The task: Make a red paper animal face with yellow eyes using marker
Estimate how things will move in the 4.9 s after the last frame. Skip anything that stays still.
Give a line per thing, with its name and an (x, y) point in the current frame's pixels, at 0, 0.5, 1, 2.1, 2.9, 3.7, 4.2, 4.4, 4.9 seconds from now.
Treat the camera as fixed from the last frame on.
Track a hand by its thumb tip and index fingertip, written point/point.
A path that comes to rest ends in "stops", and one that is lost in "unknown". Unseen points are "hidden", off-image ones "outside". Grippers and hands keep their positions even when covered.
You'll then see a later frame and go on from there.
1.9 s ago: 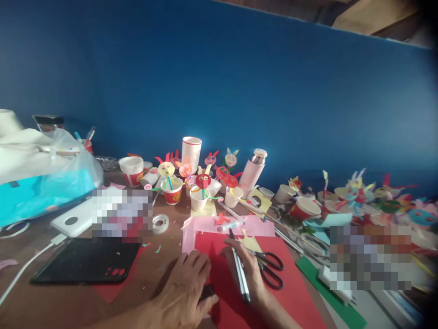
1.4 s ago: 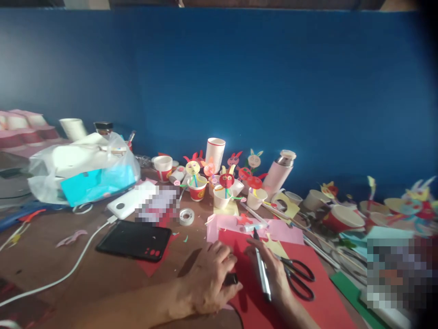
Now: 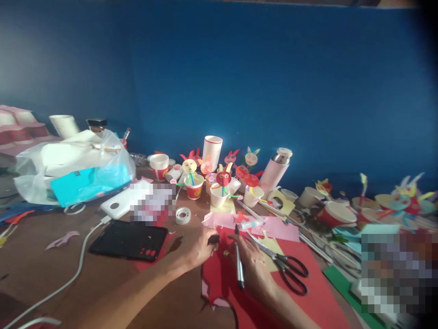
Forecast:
silver and black marker: (239, 259) (238, 259) (242, 257) (248, 257) (245, 259) (256, 255) (258, 255) (259, 257) (254, 257)
black marker cap: (214, 239) (207, 240) (214, 245) (208, 238) (213, 236) (223, 240) (228, 238) (227, 236) (227, 240)
small yellow paper circle: (227, 252) (227, 252) hidden (231, 254) (233, 256) (235, 252) stops
left hand: (214, 244)/(217, 248) (203, 243)/(206, 250) (217, 250)/(217, 257) (216, 243)/(213, 251) (215, 245)/(214, 243) (229, 245)/(225, 251) (239, 243)/(235, 253) (243, 243)/(235, 254) (237, 247)/(229, 253)
right hand: (239, 255)/(229, 239) (236, 255)/(227, 238) (237, 253)/(230, 237) (238, 254)/(235, 239) (244, 253)/(234, 239) (242, 245)/(240, 234) (245, 243)/(245, 232) (245, 244)/(245, 233) (243, 248)/(239, 235)

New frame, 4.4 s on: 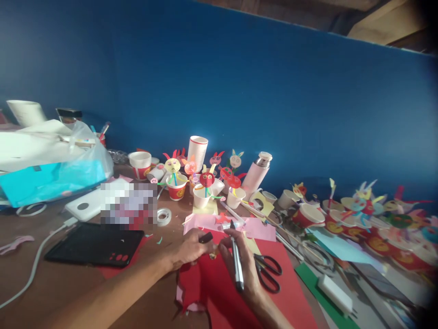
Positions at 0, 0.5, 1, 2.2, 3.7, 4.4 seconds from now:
silver and black marker: (236, 258) (231, 258) (230, 260) (230, 261) (237, 269) (235, 270)
black marker cap: (206, 238) (205, 242) (203, 245) (203, 249) (216, 306) (216, 309)
small yellow paper circle: (214, 254) (212, 254) (213, 255) hidden (223, 266) (223, 266)
left hand: (221, 244)/(213, 256) (214, 249)/(206, 255) (213, 250)/(202, 255) (208, 257)/(204, 261) (213, 310)/(212, 302) (214, 314)/(213, 305)
right hand: (223, 245)/(224, 235) (221, 250)/(218, 236) (220, 252)/(218, 237) (221, 252)/(218, 239) (232, 258)/(225, 247) (231, 261)/(222, 247)

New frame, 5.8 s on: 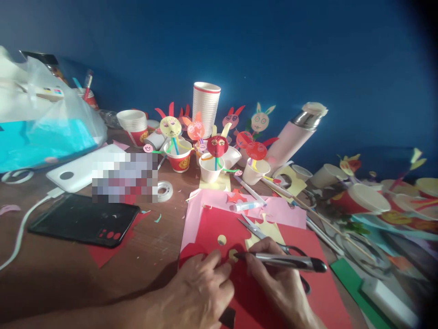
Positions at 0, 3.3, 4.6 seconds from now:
silver and black marker: (282, 261) (260, 267) (282, 272)
black marker cap: (228, 317) (217, 212) (214, 263)
left hand: (223, 321)/(224, 297) (227, 220)/(225, 220) (215, 262)/(230, 261)
right hand: (248, 251)/(251, 259) (239, 254)/(243, 246) (253, 253)/(251, 251)

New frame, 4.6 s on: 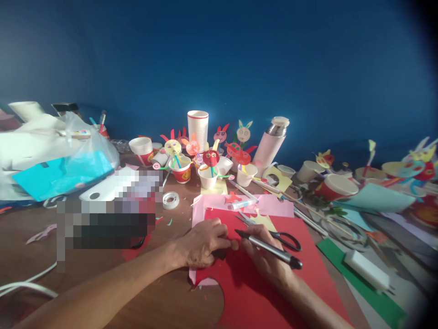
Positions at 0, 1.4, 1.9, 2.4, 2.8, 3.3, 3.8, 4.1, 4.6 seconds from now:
right hand: (247, 237)/(246, 237) (241, 244)/(244, 250) (241, 243)/(244, 248) (243, 242)/(247, 249) (245, 242)/(249, 250) (246, 243)/(250, 252) (244, 243)/(248, 249) (242, 243)/(246, 250) (241, 244)/(244, 249)

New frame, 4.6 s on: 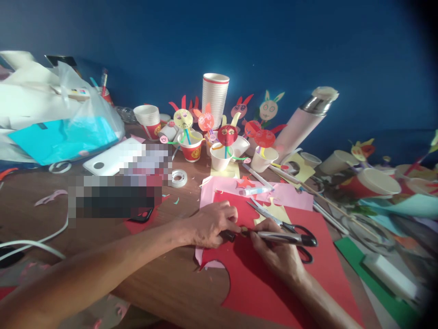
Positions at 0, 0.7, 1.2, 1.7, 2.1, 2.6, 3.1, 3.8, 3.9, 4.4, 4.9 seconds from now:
silver and black marker: (281, 238) (281, 239) (281, 239) (282, 239) (290, 233) (284, 236) (283, 237) (296, 241) (291, 240) (282, 238) (281, 239)
left hand: (229, 234)/(235, 237) (229, 236)/(238, 237) (229, 235)/(237, 237) (230, 235)/(237, 237) (230, 234)/(244, 237) (231, 235)/(238, 237) (232, 235)/(238, 237) (229, 237)/(241, 237) stops
right hand: (252, 232)/(254, 237) (251, 232)/(253, 238) (251, 234)/(252, 239) (253, 233)/(255, 238) (261, 230)/(264, 238) (256, 232)/(261, 240) (255, 234)/(260, 241) (262, 228)/(263, 223) (259, 230)/(261, 230) (253, 232)/(257, 239) (251, 232)/(256, 240)

